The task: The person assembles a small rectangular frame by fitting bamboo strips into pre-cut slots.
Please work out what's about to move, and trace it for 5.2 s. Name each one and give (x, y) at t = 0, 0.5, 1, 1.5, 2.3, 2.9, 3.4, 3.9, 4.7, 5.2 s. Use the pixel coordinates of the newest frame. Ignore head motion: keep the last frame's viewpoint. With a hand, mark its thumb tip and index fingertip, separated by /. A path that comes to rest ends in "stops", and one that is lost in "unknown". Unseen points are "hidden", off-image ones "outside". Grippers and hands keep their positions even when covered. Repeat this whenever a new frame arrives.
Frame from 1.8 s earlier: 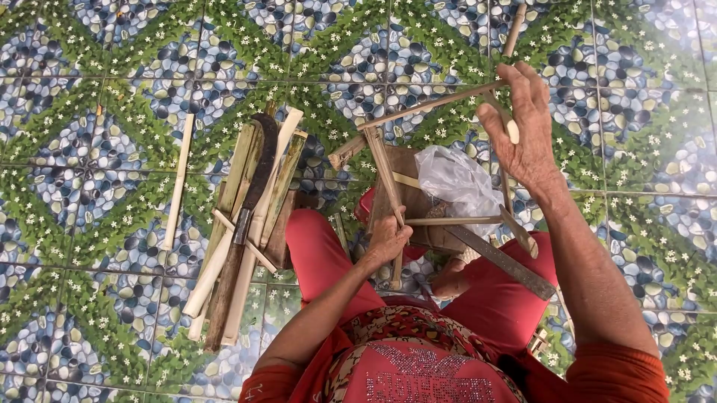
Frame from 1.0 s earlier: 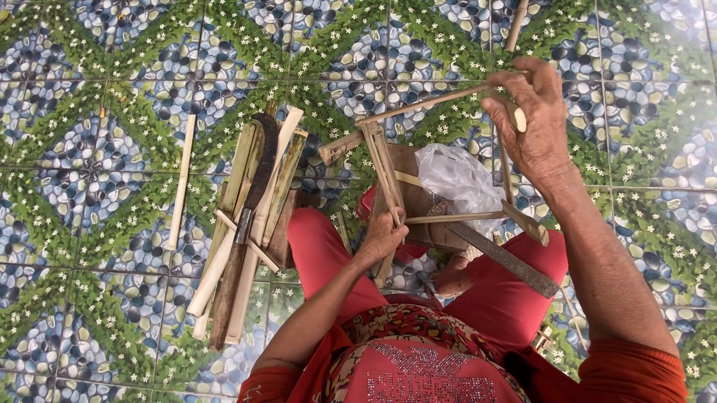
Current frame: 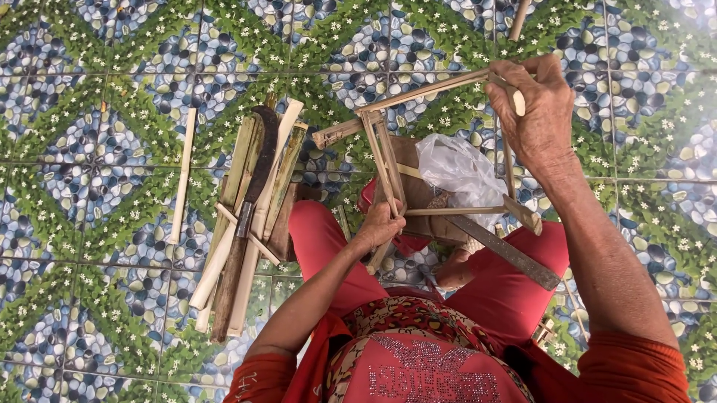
bamboo frame: (437, 153) (441, 152) (439, 156) (437, 161) (439, 173) (437, 183) (437, 182) (439, 181) (462, 198) (494, 169)
left hand: (399, 221)/(400, 215) (398, 222)/(401, 212) (398, 222)/(401, 212) (400, 229)/(403, 220) (392, 186)/(383, 166) (393, 191)/(384, 175) (391, 194)/(381, 177) (390, 192)/(380, 173) (388, 190)/(385, 177) (368, 165)/(369, 137)
right hand: (489, 85)/(497, 62) (503, 80)/(519, 45) (493, 83)/(511, 64) (505, 99)/(506, 73) (506, 238)/(529, 217) (525, 237)/(529, 215) (528, 221)/(523, 209) (535, 197)/(514, 188) (569, 228)/(528, 218) (604, 237)/(564, 214)

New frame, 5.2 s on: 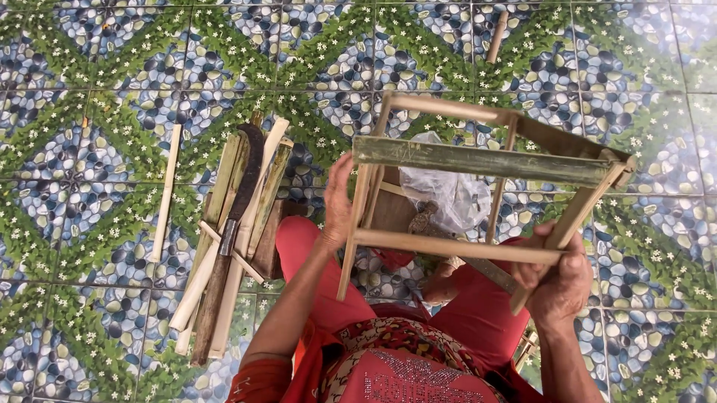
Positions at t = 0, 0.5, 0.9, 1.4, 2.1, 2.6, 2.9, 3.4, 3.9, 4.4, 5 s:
bamboo frame: (470, 190) (476, 151) (457, 136) (447, 170) (482, 169) (480, 186) (483, 195) (477, 203) (461, 202) stops
left hand: (351, 185)/(352, 158) (348, 143)/(368, 128) (372, 112)/(367, 97) (373, 205)/(365, 173) (389, 231)/(378, 177) (399, 233)/(387, 195) (405, 244)/(392, 206) (395, 229)/(398, 213) (387, 225)/(370, 198) (391, 204)/(368, 176) (371, 224)/(379, 214)
right hand: (571, 257)/(536, 234) (550, 221)/(529, 197) (517, 218)/(502, 196) (491, 260)/(485, 245) (495, 251)/(507, 222) (499, 247)/(509, 223) (497, 252)/(508, 227) (494, 253)/(503, 230) (492, 255)/(501, 234) (491, 253)/(498, 234) (500, 251)/(498, 231)

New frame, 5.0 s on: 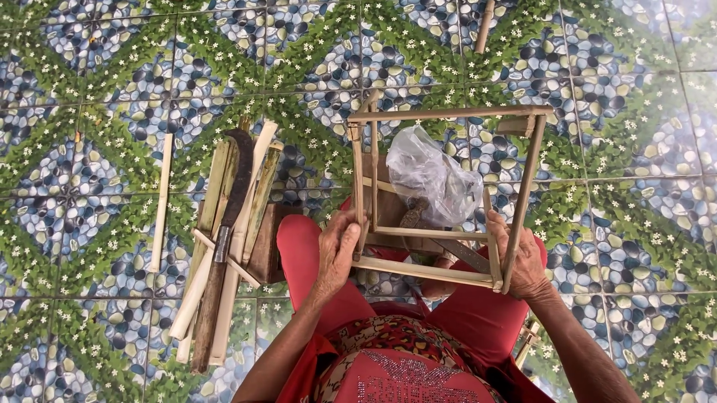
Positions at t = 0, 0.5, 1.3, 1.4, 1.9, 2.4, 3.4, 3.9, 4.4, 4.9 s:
bamboo frame: (441, 194) (440, 186) (441, 139) (436, 135) (428, 129) (431, 122) (441, 121) (439, 129) (435, 129) (430, 134)
left hand: (354, 222)/(363, 211) (359, 231)/(371, 228) (365, 171)/(367, 182) (363, 148)/(363, 159) (355, 87)/(365, 97) (351, 75)/(365, 91) (351, 77)/(365, 87) (343, 112)/(370, 116) (337, 111)/(361, 115) (337, 118)/(362, 122)
right hand: (489, 241)/(486, 221) (491, 237)/(488, 215) (479, 224)/(489, 206) (472, 221)/(485, 203) (481, 183)/(488, 164) (485, 181)/(488, 159) (495, 180)/(497, 161) (496, 185)/(495, 165) (497, 185)/(493, 163) (496, 192)/(487, 175)

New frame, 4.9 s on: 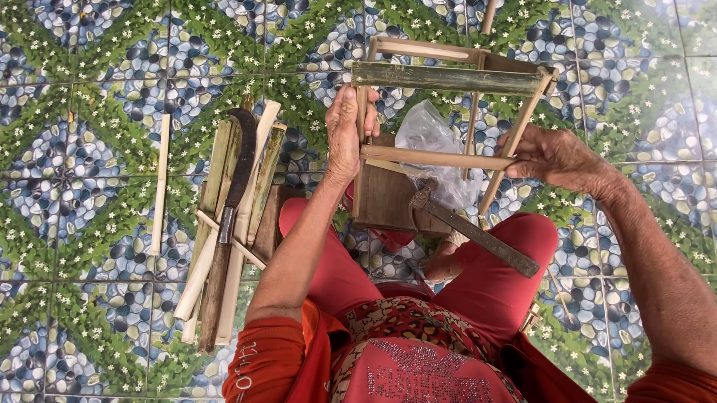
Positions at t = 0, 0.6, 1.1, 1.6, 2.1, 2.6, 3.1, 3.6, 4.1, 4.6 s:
bamboo frame: (445, 112) (445, 116) (446, 115) (444, 110) (445, 112) (451, 111) (464, 134) (485, 137) (490, 128) (486, 133)
left hand: (351, 92)/(376, 98) (355, 97)/(379, 104) (355, 97)/(379, 105) (351, 91)/(377, 98) (354, 90)/(380, 97) (357, 95)/(382, 97) (387, 125)/(401, 95) (409, 120)/(429, 71) (430, 110)/(433, 70) (419, 124)/(429, 73)
right hand: (508, 172)/(500, 155) (510, 174)/(505, 163) (511, 173)/(498, 155) (511, 165)/(514, 162) (513, 167)/(523, 167) (519, 164)/(508, 151) (543, 174)/(522, 161) (576, 179)/(549, 163) (597, 173)/(565, 160) (582, 179)/(555, 167)

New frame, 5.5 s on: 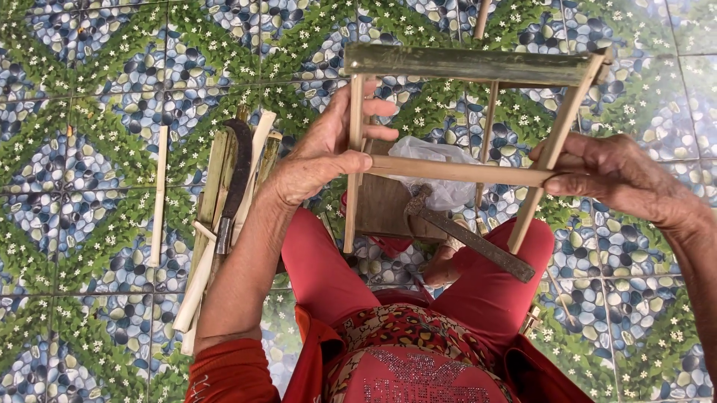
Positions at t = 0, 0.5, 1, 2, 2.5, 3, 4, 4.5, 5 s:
bamboo frame: (459, 134) (434, 146) (431, 154) (454, 166) (457, 170) (454, 168) (448, 167) (452, 172) (461, 175)
left hand: (370, 157)/(375, 83) (359, 174)/(365, 112) (346, 147)/(351, 131) (371, 160)/(375, 137) (373, 162)/(377, 138) (371, 162)/(376, 139) (367, 167)/(369, 143) (370, 185)/(370, 161) (382, 187)/(371, 158)
right hand: (550, 187)/(534, 174) (517, 182)/(527, 181) (504, 191)/(512, 186) (524, 210)/(513, 205) (530, 219)/(510, 196) (525, 215)/(514, 205) (524, 198)/(514, 201) (530, 203)/(520, 206) (539, 199)/(521, 193)

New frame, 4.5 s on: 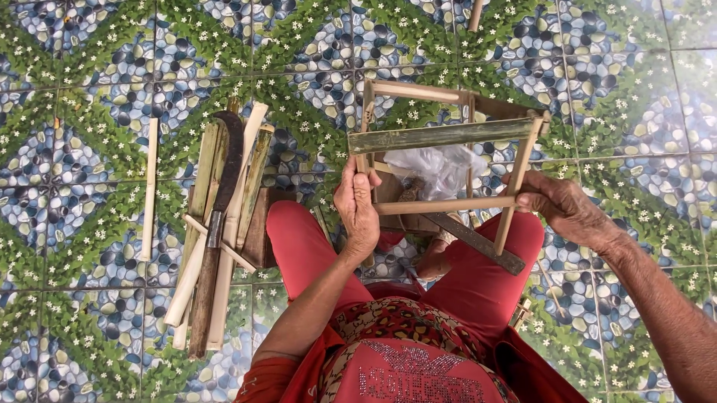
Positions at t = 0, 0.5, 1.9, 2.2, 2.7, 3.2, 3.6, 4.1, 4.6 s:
bamboo frame: (443, 166) (451, 169) (431, 176) (426, 177) (427, 178) stops
left hand: (360, 179)/(359, 154) (371, 181)/(360, 151) (348, 142)/(342, 119) (350, 144)/(365, 165) (350, 140)/(351, 133) (343, 129)/(339, 117) (340, 106)/(364, 124) (345, 107)/(361, 114) (349, 112)/(364, 114)
right hand: (520, 197)/(510, 200) (528, 192)/(511, 187) (515, 185)/(499, 184) (503, 184)/(489, 183) (505, 183)/(493, 180) (506, 183)/(507, 194) (505, 180)/(514, 194) (508, 180)/(500, 189) (509, 181)/(495, 184)

